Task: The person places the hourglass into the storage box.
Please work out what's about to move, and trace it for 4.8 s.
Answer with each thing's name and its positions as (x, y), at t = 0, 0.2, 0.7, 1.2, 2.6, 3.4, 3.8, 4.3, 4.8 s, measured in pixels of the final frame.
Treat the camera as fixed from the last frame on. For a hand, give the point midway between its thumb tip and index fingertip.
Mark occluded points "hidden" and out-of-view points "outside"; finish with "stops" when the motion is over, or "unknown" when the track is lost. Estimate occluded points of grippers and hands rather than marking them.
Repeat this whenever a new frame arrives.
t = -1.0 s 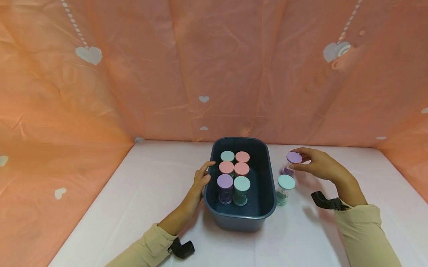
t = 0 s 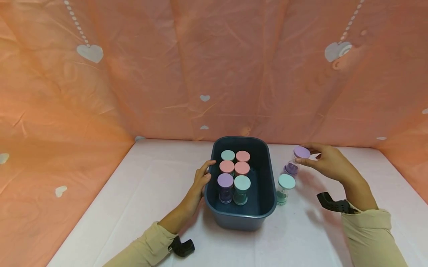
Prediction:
purple hourglass: (296, 162) (298, 158) (298, 156) (297, 156) (290, 158) (285, 160) (286, 160) (284, 160) (274, 164)
right hand: (295, 155) (297, 151) (299, 148) (297, 147) (289, 149) (281, 152) (283, 151) (282, 150) (270, 154)

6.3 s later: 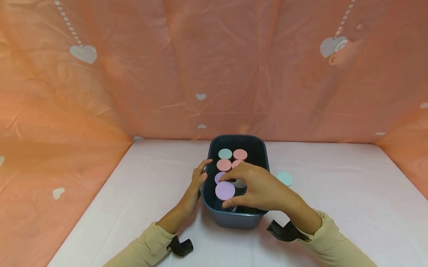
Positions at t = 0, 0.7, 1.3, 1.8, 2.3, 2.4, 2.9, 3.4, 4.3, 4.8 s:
purple hourglass: (227, 197) (220, 203) stops
right hand: (219, 195) (217, 202) (218, 202) (218, 201) (231, 181) (238, 173) (261, 157) (270, 162) (276, 170) (280, 183)

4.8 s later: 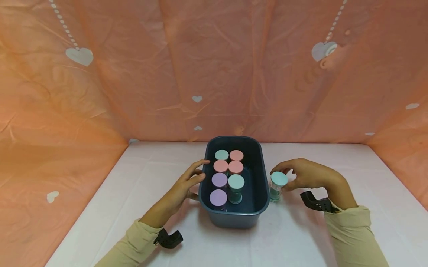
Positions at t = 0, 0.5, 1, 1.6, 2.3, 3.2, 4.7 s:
mint green hourglass: (277, 187) (276, 187) (274, 181) (276, 174) (281, 165) (281, 158) (252, 182)
right hand: (275, 183) (273, 185) (271, 177) (273, 168) (279, 157) (280, 151) (247, 180)

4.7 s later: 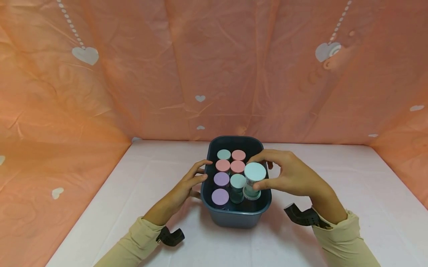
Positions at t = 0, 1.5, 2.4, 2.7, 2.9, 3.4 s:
mint green hourglass: (253, 182) (240, 202) stops
right hand: (249, 180) (235, 204) (234, 201) (237, 196) (241, 191) (245, 181)

